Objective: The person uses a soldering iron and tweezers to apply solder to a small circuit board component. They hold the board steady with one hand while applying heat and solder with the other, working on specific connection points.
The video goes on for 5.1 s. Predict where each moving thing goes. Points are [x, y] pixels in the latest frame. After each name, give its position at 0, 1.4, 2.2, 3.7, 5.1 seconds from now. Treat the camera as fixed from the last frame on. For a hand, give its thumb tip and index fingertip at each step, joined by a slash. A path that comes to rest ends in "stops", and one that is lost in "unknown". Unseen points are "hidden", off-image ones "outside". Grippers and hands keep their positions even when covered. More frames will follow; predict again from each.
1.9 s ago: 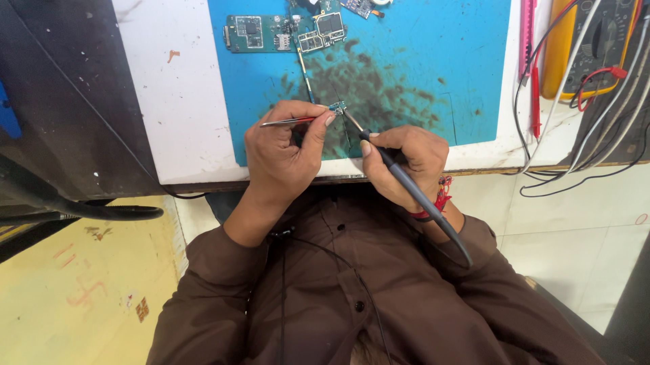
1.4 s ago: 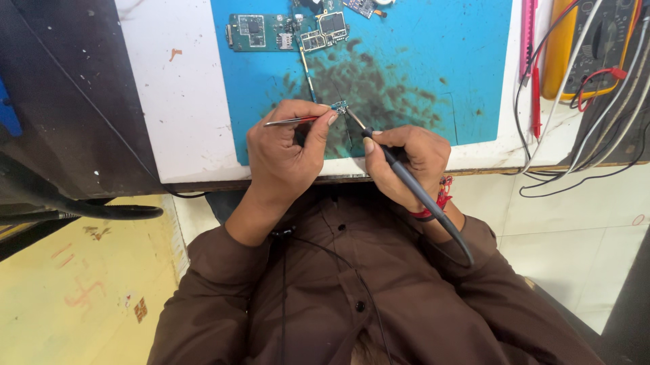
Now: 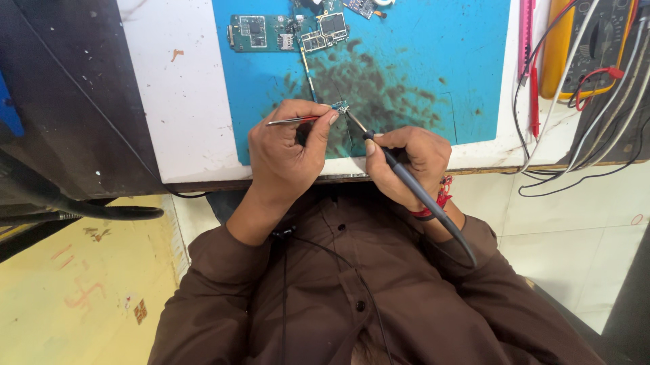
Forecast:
right hand: [372, 140]/[382, 140] [644, 83]/outside [372, 141]/[382, 139] stops

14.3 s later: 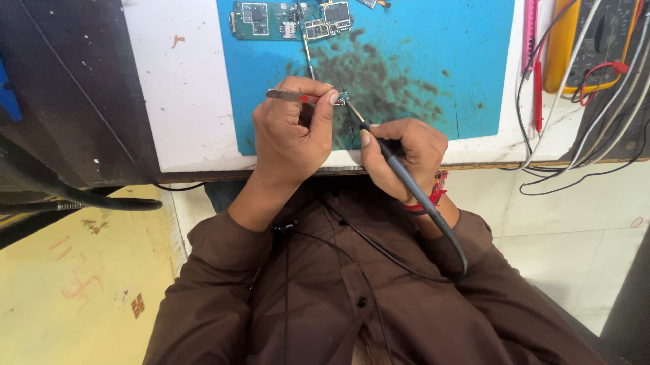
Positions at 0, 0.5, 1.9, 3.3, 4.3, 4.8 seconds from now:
grey-handled soldering iron: [399, 170] [401, 171] [407, 178] [418, 162] [415, 173] [409, 180]
metal tweezers with red mark: [303, 97] [305, 97] [303, 104] [316, 76] [309, 78] [308, 93]
left hand: [334, 92]/[327, 94] [335, 91]/[326, 93] [332, 97]/[324, 94] [348, 72]/[340, 71] [340, 75]/[332, 75] [340, 92]/[332, 91]
right hand: [368, 131]/[378, 131] [369, 131]/[378, 131] [367, 137]/[377, 136] [381, 116]/[393, 116] [376, 128]/[389, 125] [377, 143]/[386, 141]

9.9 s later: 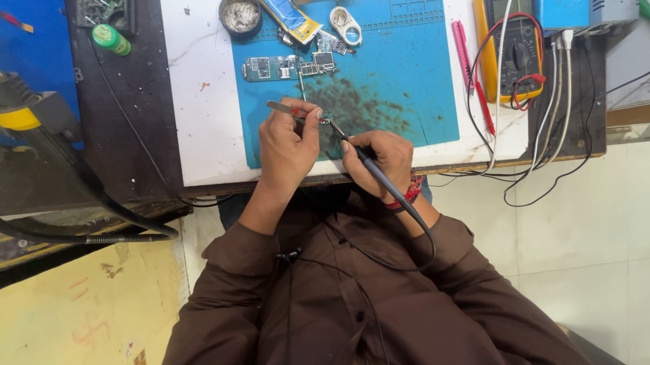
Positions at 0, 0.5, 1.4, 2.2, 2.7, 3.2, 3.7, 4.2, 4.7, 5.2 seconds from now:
grey-handled soldering iron: [374, 169] [373, 168] [375, 169] [374, 165] [374, 160] [376, 159] stops
metal tweezers with red mark: [295, 112] [295, 111] [295, 111] [295, 106] [293, 105] [313, 42] outside [310, 30] [285, 85] [262, 136]
left hand: [318, 109]/[312, 110] [319, 109]/[312, 109] [319, 107]/[312, 109] [317, 104]/[311, 104] [318, 102]/[311, 103] [327, 47]/[311, 51] outside outside [331, 12]/[325, 5] [284, 116]/[275, 96]
right hand: [343, 139]/[351, 139] [346, 143]/[354, 142] [345, 141]/[353, 139] [348, 139]/[356, 138] [348, 135]/[356, 133] [350, 134]/[359, 132] [353, 135]/[362, 133] [353, 136]/[361, 131] [353, 135]/[361, 133] [353, 130]/[361, 127]

